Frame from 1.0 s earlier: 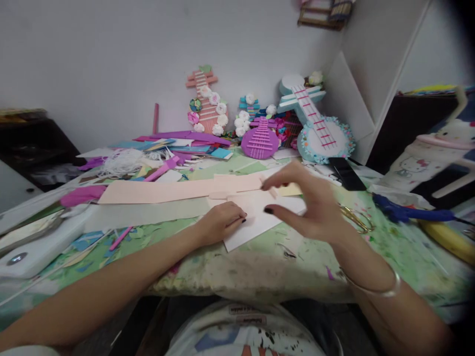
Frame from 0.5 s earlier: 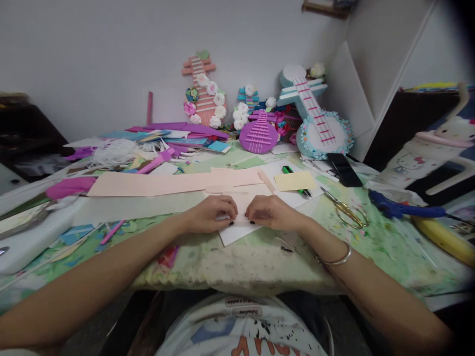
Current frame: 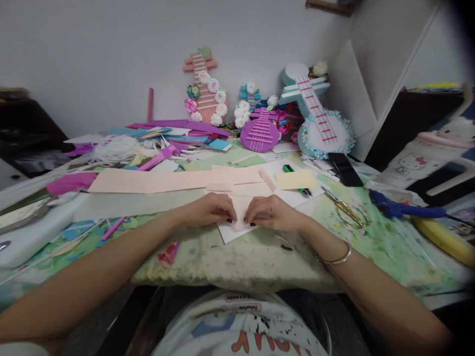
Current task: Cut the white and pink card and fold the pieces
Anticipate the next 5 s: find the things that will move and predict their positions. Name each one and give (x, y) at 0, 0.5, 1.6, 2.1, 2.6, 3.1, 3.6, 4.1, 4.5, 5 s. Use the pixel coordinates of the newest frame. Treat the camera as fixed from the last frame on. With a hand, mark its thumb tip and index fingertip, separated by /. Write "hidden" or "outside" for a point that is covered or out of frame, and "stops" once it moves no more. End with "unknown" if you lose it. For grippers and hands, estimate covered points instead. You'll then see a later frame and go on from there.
left hand: (231, 219)/(237, 223) (230, 217)/(231, 220) (239, 215)/(241, 214) (238, 219)/(238, 217) (241, 216)/(241, 216) (242, 216)/(241, 214) (243, 214)/(242, 219) (235, 219)/(242, 225) (232, 220)/(242, 226) (232, 222)/(240, 229)
right hand: (254, 222)/(248, 226) (253, 225)/(247, 227) (250, 217)/(249, 213) (253, 217)/(251, 222) (250, 217)/(246, 219) stops

